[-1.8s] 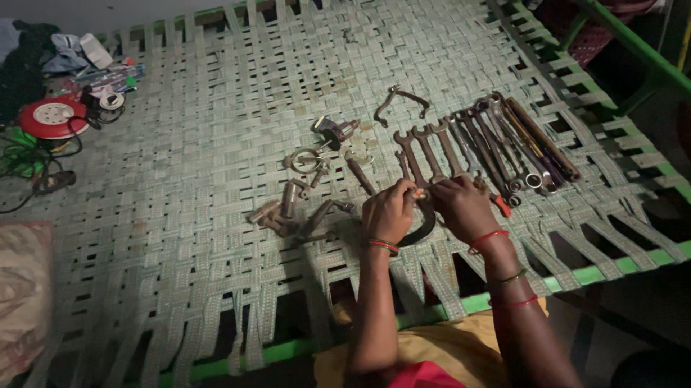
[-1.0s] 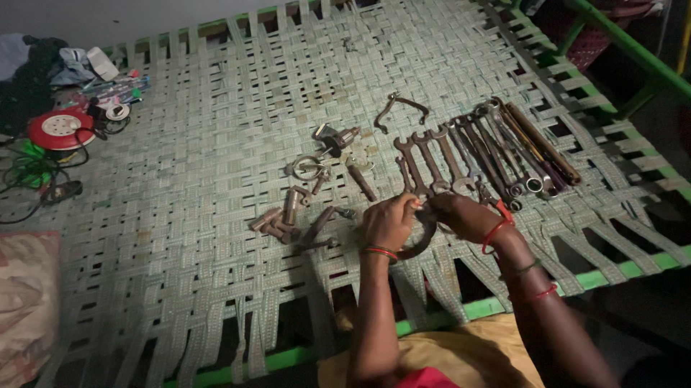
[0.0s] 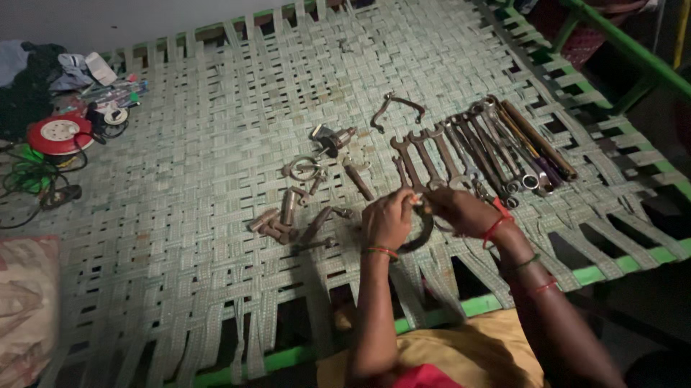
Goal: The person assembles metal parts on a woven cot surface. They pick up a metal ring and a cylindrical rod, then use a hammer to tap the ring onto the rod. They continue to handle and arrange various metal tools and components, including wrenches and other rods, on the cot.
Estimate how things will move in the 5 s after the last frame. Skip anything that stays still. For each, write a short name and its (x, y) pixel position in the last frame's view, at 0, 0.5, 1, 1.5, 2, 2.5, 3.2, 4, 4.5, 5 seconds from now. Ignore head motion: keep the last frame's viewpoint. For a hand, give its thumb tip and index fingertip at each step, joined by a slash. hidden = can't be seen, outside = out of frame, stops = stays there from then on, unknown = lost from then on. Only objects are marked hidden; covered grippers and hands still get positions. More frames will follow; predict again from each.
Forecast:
large metal band clamp: (408, 212) (410, 213) (411, 216) (409, 211) (388, 218) (387, 230) (382, 230) (383, 220) stops
left hand: (411, 197)/(411, 197) (404, 190)/(405, 185) (390, 184)/(391, 186) (384, 190)/(385, 192) (366, 203)/(367, 201) (366, 213)/(369, 211) (360, 214)/(361, 210) (359, 205)/(360, 201) (366, 193)/(367, 193) (363, 194)/(365, 198)
right hand: (432, 212)/(427, 203) (432, 200)/(424, 187) (427, 197)/(427, 176) (433, 216)/(434, 221) (427, 230)/(423, 224) (428, 239)/(423, 228) (430, 240)/(429, 235) (434, 239)/(435, 236) (401, 244)/(392, 235) (398, 244)/(386, 237)

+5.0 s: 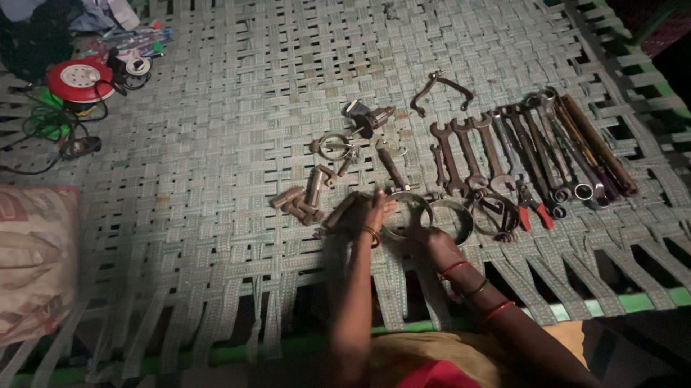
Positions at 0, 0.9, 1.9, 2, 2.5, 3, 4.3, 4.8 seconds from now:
dark rusty ring clamp: (493, 214) (493, 214) (493, 214) (493, 214) (496, 210) (498, 209) (507, 210) (513, 214)
rusty cylindrical rod with narrow tip: (390, 167) (388, 162) (370, 166) stops
left hand: (390, 186)/(392, 190) (412, 186)/(412, 181) (423, 249)/(421, 220) (419, 248)/(424, 219) (428, 240)/(428, 239) (431, 238)/(439, 238) (431, 241)/(437, 242) (433, 244)/(445, 238)
right hand: (422, 242)/(410, 234) (414, 260)/(404, 247) (459, 238)/(453, 217) (468, 239)/(461, 223) (479, 236)/(465, 220) (484, 233)/(470, 218) (509, 229)/(502, 225) (473, 243)/(463, 234)

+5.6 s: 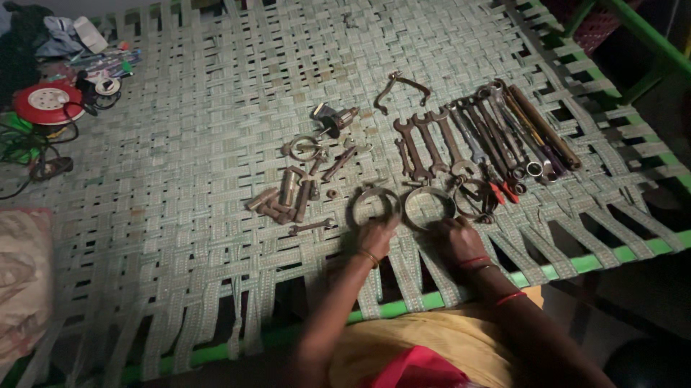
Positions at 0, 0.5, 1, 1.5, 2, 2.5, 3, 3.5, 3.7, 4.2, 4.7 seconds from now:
left hand: (392, 234)/(398, 217) (381, 234)/(399, 219) (385, 233)/(402, 223) (386, 233)/(402, 222) (385, 236)/(403, 226) (382, 236)/(406, 225) (401, 233)/(401, 227) (393, 214)/(395, 213) (370, 197)/(374, 194) (329, 168)/(328, 149) (325, 147)/(322, 149)
right hand: (443, 239)/(437, 225) (450, 233)/(439, 225) (445, 232)/(443, 230) (447, 233)/(442, 229) (442, 235)/(436, 229) (445, 235)/(436, 227) (431, 232)/(429, 228) (414, 220)/(407, 214) (408, 216)/(404, 207) (414, 212)/(410, 207) (402, 205)/(402, 202)

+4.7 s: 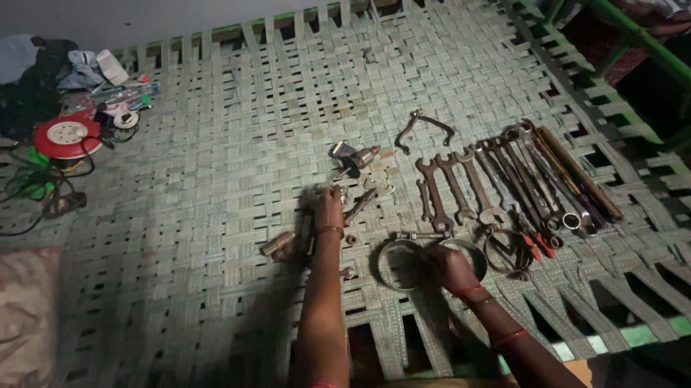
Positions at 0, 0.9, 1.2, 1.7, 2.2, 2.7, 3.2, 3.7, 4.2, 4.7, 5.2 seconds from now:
large metal band clamp: (461, 262) (477, 289) stops
small ring clamp with flat bracket: (327, 196) (434, 268) (465, 282) (518, 301) (500, 278) (527, 300) (547, 318) (543, 318) (539, 312) (546, 301) (553, 300)
left hand: (339, 190)/(336, 191) (403, 250)/(403, 235) (421, 246)/(426, 236) (452, 261)/(457, 237) (450, 248)/(454, 239) (465, 261)/(474, 254) (496, 282)/(489, 265) (505, 284)/(495, 266) (496, 273)/(479, 262) (484, 271)/(492, 258) (490, 273)/(494, 248)
right hand: (426, 260)/(425, 256) (447, 259)/(453, 251) (461, 267)/(469, 251) (491, 263)/(507, 263) (490, 264)/(510, 269) (516, 288)/(526, 262) (544, 273)/(527, 240) (536, 275)/(529, 241) (514, 278)/(510, 248) (524, 265)/(519, 250) (520, 272)/(514, 246)

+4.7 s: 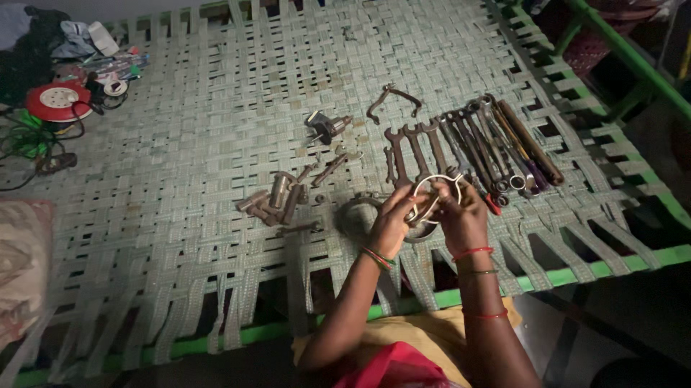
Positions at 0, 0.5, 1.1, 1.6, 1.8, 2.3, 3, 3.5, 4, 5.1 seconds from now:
small ring clamp with flat bracket: (435, 197) (437, 191) (432, 197) (425, 192) (427, 191) (436, 185) (449, 185) (457, 193) (455, 192) (427, 191)
left hand: (414, 197)/(423, 190) (416, 197)/(423, 179) (408, 195)/(413, 193) (424, 202)/(403, 181) (420, 198)/(411, 196) (419, 197)/(419, 186) (430, 210)/(431, 187) (439, 219)/(434, 183) (434, 214)/(431, 176) (421, 199)/(409, 183)
right hand: (444, 191)/(443, 182) (437, 194)/(436, 175) (438, 197)/(437, 183) (451, 183)/(434, 175) (450, 182)/(434, 177) (466, 178)/(455, 176) (481, 172)/(450, 175) (496, 171)/(456, 174) (503, 175)/(454, 174) (440, 188)/(435, 176)

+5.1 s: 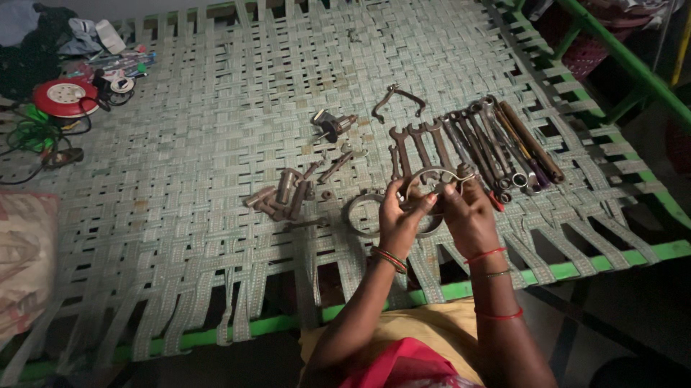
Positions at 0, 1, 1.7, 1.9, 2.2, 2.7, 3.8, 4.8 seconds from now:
small ring clamp with flat bracket: (435, 189) (450, 194) (458, 198) (459, 200) (465, 201) (459, 207) (445, 196) (445, 194)
left hand: (430, 197)/(418, 180) (428, 207)/(431, 184) (444, 210)/(437, 207) (444, 211)/(437, 212) (438, 213)/(417, 234) (444, 217)/(450, 211) (440, 203)/(431, 191) (441, 202)/(436, 188)
right hand: (449, 186)/(444, 174) (466, 179)/(457, 185) (485, 178)/(468, 193) (495, 176)/(484, 198) (491, 176)/(479, 195) (477, 173)/(472, 189) (478, 178)/(467, 190) (458, 178)/(442, 182)

